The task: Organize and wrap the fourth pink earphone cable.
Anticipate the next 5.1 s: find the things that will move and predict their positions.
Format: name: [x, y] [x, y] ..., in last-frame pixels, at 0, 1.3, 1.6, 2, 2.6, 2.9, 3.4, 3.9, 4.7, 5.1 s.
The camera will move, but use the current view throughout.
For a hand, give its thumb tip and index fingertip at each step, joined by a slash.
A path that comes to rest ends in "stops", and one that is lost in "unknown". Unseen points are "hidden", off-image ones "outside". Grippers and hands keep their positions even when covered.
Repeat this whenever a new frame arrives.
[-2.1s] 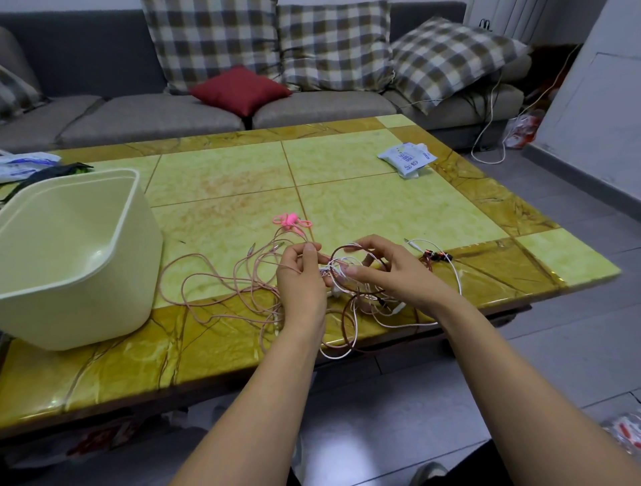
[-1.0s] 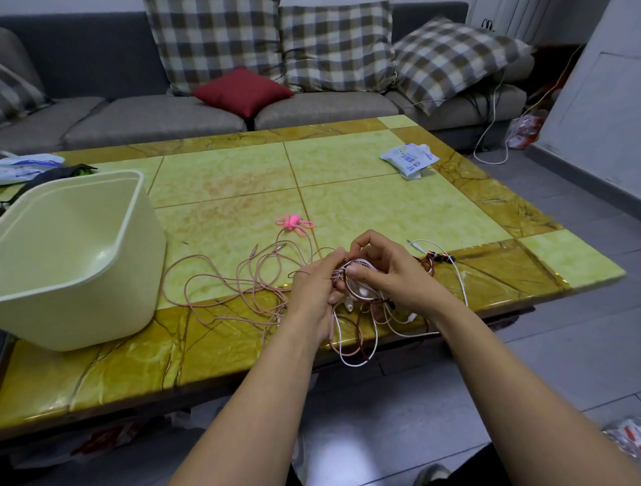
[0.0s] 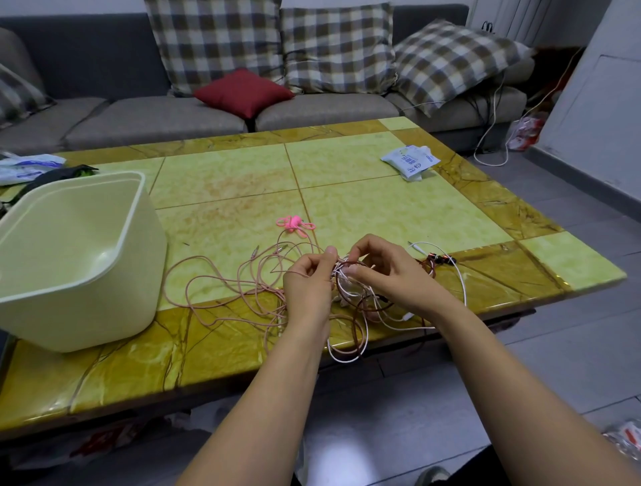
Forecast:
pink earphones with cable: [335, 281] [333, 284] [335, 287] [329, 292] [332, 278] [331, 283] [332, 270] [326, 270] [290, 294] [331, 269]
tangled white and dark red earphones: [369, 293] [376, 294] [381, 290] [381, 287] [390, 258] [380, 270] [380, 274] [395, 276] [401, 275] [388, 276]
left hand: [335, 246]/[337, 260] [305, 254]/[320, 269] [313, 254]/[335, 262] [291, 241]/[320, 252] [334, 273]/[341, 262] [319, 265]/[334, 248] [317, 255]/[325, 216] [304, 248]/[317, 215] [349, 264]/[352, 233] [331, 262]/[333, 264]
right hand: [347, 267]/[349, 262] [345, 271]/[349, 276] [367, 260]/[361, 263] [352, 290]/[360, 275] [395, 243]/[413, 200] [379, 237]/[383, 236] [356, 272]/[368, 216] [348, 263]/[340, 267] [352, 254]/[357, 266] [374, 272]/[372, 259]

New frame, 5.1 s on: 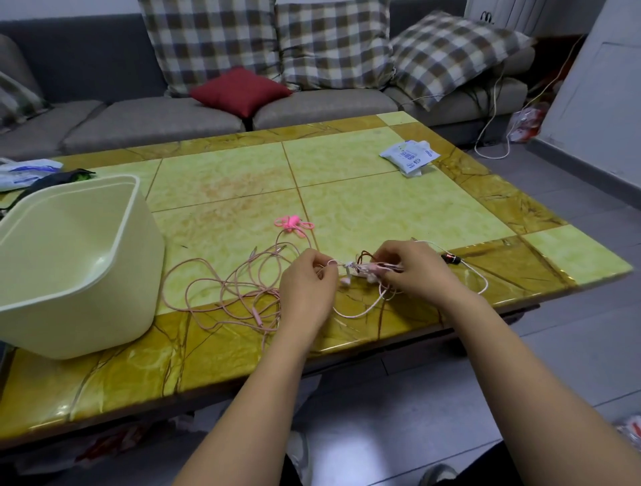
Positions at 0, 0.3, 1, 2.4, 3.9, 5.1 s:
pink earphones with cable: [330, 269] [327, 267] [327, 268] [315, 269] [319, 260] [310, 249]
tangled white and dark red earphones: [389, 275] [391, 268] [389, 281] [380, 282] [374, 272] [395, 268]
left hand: [330, 262]/[332, 264] [322, 252]/[325, 260] [310, 242]/[316, 246] [331, 261]/[335, 270] [321, 240]/[326, 249] [290, 249]/[298, 245]
right hand: [374, 271]/[372, 257] [398, 258]/[385, 248] [354, 275]/[354, 273] [352, 274]/[359, 265] [348, 264]/[336, 251] [379, 233]/[371, 235]

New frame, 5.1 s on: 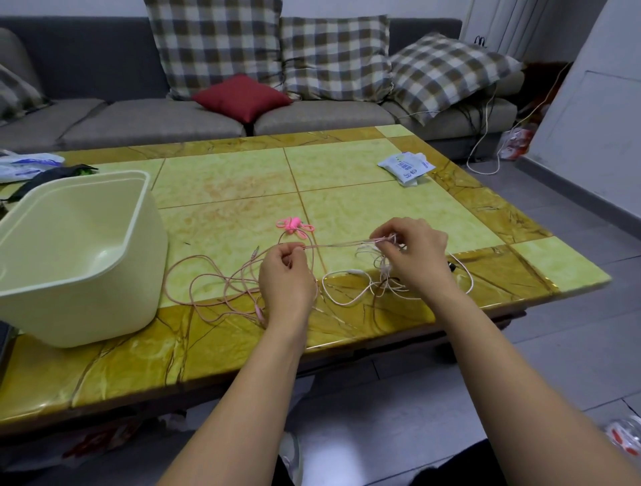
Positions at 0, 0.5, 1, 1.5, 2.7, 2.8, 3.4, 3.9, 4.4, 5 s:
pink earphones with cable: [312, 248] [313, 253] [320, 261] [342, 278] [335, 274] [336, 275] [335, 274] [338, 270] [342, 272] [334, 263]
tangled white and dark red earphones: [393, 269] [398, 273] [395, 276] [395, 282] [384, 281] [386, 282] [387, 286] [390, 294] [394, 292] [389, 292]
left hand: [294, 248]/[302, 243] [301, 249]/[311, 246] [297, 268]/[290, 243] [338, 267]/[342, 265] [325, 263]/[336, 267] [326, 261]/[337, 264] [335, 260]/[335, 261] [341, 258]/[345, 260] [345, 272]/[350, 268] [342, 257]/[348, 258]
right hand: [379, 236]/[371, 237] [338, 277]/[325, 268] [365, 252]/[357, 266] [358, 280]/[354, 273] [347, 294]/[356, 289] [347, 290]/[354, 287] [351, 304]/[359, 301] [352, 283]/[349, 277] [363, 273]/[359, 286] [354, 291]/[347, 288]

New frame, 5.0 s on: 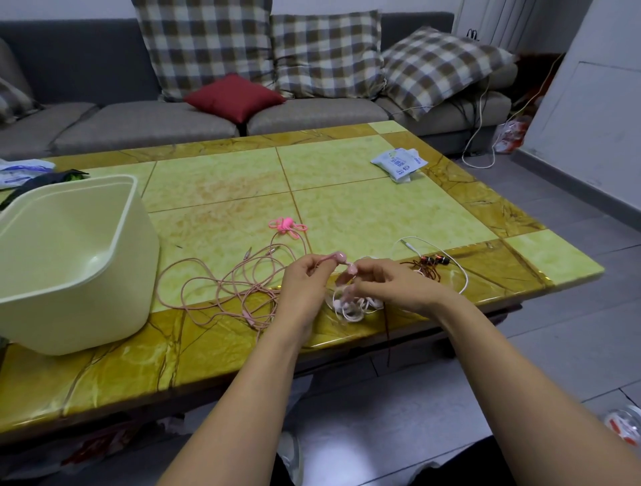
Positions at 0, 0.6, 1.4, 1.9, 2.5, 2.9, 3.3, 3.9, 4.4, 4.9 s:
pink earphones with cable: [325, 263] [297, 254] [307, 242] [292, 280] [286, 278] [282, 287] [302, 245] [313, 236] [307, 269] [320, 252]
tangled white and dark red earphones: [381, 291] [379, 288] [380, 197] [376, 209] stops
left hand: [333, 256]/[340, 257] [299, 248]/[306, 250] [307, 234]/[320, 234] [267, 270]/[276, 253] [265, 290]/[279, 284] [255, 292]/[255, 285] [294, 283]/[280, 278] [269, 244]/[284, 254] [282, 246]/[291, 259] [320, 249]/[331, 255]
right hand: [346, 290]/[339, 288] [377, 304]/[386, 268] [365, 244]/[365, 221] [321, 231]/[313, 251] [321, 235]/[329, 218] [292, 273]/[290, 275] [330, 206]/[327, 207] [360, 239]/[357, 239] [316, 275]/[311, 276] [315, 221]/[314, 239]

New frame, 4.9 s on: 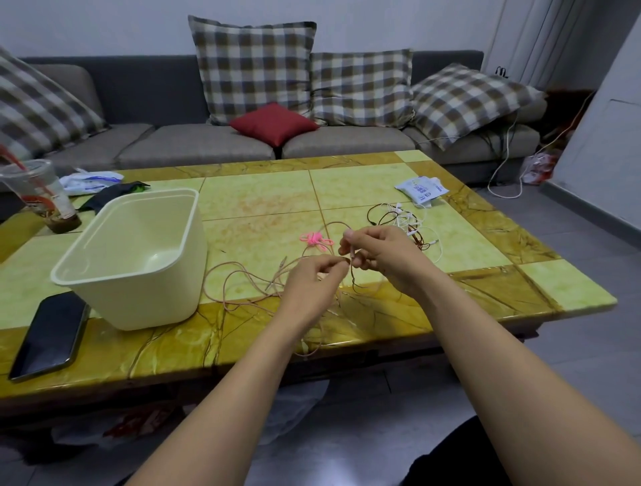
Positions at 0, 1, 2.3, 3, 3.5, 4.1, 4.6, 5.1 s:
pink earphones with cable: [346, 261] [340, 253] [341, 246] [361, 267] [364, 263] [351, 249] [336, 261] [329, 271]
tangled white and dark red earphones: [403, 224] [403, 224] [403, 224] [403, 224] [404, 236] [415, 244] [411, 248] [411, 248]
left hand: [346, 258]/[355, 264] [335, 232]/[352, 237] [320, 211]/[331, 205] [373, 288]/[374, 283] [380, 264]/[376, 274] [349, 234]/[354, 239] [298, 225]/[311, 222] [311, 232]/[321, 244]
right hand: [344, 235]/[341, 250] [372, 258]/[355, 263] [349, 235]/[335, 213] [385, 282]/[391, 265] [389, 278]/[394, 281] [451, 249]/[453, 245] [388, 265]/[377, 262] [336, 247]/[316, 212]

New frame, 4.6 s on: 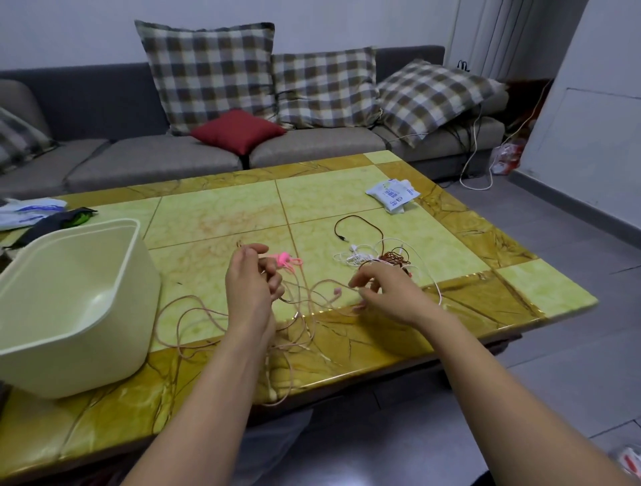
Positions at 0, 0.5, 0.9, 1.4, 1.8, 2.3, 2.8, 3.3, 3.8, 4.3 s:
pink earphones with cable: [301, 293] [291, 308] [289, 289] [285, 307] [280, 305] [247, 317] [275, 311] [256, 319] [256, 313] [274, 315]
left hand: [253, 255]/[267, 252] [266, 265]/[279, 279] [256, 265]/[262, 291] [260, 276]/[276, 297] [277, 294]/[284, 326] [222, 266]/[235, 264] [273, 294]/[291, 322] [249, 284]/[268, 298] [237, 271]/[251, 279] [269, 297]/[284, 330]
right hand: [361, 287]/[349, 284] [297, 278]/[271, 240] [323, 239]/[311, 249] [319, 260]/[297, 233] [302, 251]/[301, 277] [274, 318]/[278, 341] [282, 281]/[290, 299] [266, 322]/[271, 343] [273, 298]/[278, 325] [289, 280]/[295, 302]

